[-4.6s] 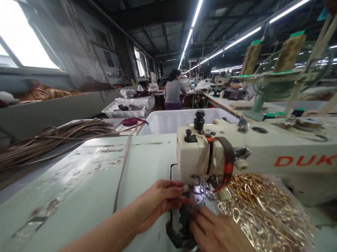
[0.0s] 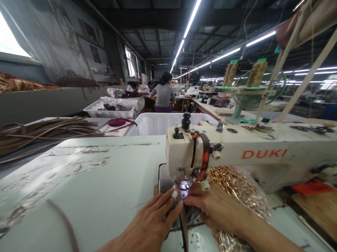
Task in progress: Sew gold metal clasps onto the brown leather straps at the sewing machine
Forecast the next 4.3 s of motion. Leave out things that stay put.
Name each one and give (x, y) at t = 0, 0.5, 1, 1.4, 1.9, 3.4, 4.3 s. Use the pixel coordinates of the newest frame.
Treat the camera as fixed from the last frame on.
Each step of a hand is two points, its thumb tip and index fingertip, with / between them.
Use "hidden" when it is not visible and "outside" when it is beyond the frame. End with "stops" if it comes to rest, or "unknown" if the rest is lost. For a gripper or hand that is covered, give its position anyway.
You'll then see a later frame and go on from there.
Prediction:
brown leather strap: (184, 231) (185, 232) (185, 231) (185, 231) (184, 228) (184, 220) (177, 186)
left hand: (169, 238)/(185, 203) (171, 244)/(185, 203) (178, 249)/(185, 203) outside/(185, 203) outside/(186, 203) outside/(183, 208) (179, 196)/(183, 194)

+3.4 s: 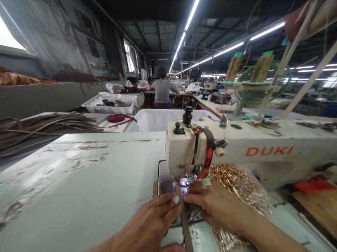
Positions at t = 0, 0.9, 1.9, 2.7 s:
brown leather strap: (184, 217) (177, 183) (177, 183) (148, 156)
left hand: outside/(183, 205) (178, 193)/(182, 191) (174, 189)/(175, 186) (163, 194)/(174, 183)

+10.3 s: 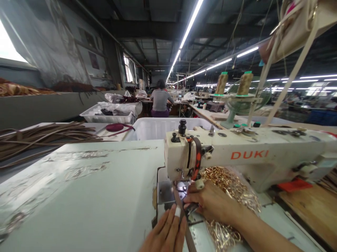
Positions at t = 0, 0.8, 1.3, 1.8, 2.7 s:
brown leather strap: (180, 206) (184, 225) (179, 211) (179, 212) (178, 204)
gold metal clasp: hidden hidden outside outside (184, 236)
left hand: (175, 241)/(187, 223) outside/(185, 221) (175, 230)/(180, 220) (169, 210)/(175, 214) (178, 222)/(183, 222)

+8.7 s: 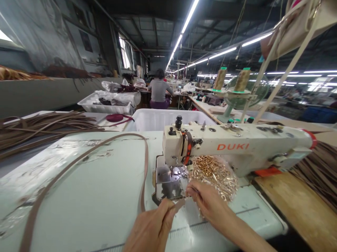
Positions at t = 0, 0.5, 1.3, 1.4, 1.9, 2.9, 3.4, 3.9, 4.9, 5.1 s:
brown leather strap: (118, 137) (115, 138) (115, 139) (115, 139) (116, 139) (114, 139) (116, 135) (109, 138) (121, 135) (135, 135)
gold metal clasp: (187, 195) (176, 206) (181, 207) (180, 209) (177, 217) (175, 214) hidden hidden hidden hidden
dark thread snips: hidden (190, 215) (201, 210) (200, 218) (198, 227) (191, 221) hidden hidden hidden hidden
left hand: (171, 211)/(174, 217) (167, 215)/(171, 218) (172, 224)/(178, 222) (172, 224)/(178, 225) (171, 223)/(181, 212) (170, 212)/(172, 217) (168, 180)/(167, 185) (163, 181)/(170, 178) (169, 178)/(173, 176) (167, 178)/(170, 178)
right hand: (191, 188)/(190, 196) (181, 208)/(179, 210) (184, 206)/(181, 211) (184, 211)/(182, 214) (183, 223)/(176, 224) (175, 215)/(184, 232) (177, 187)/(172, 187) (178, 186)/(170, 188) (183, 188)/(177, 184) (176, 187)/(175, 187)

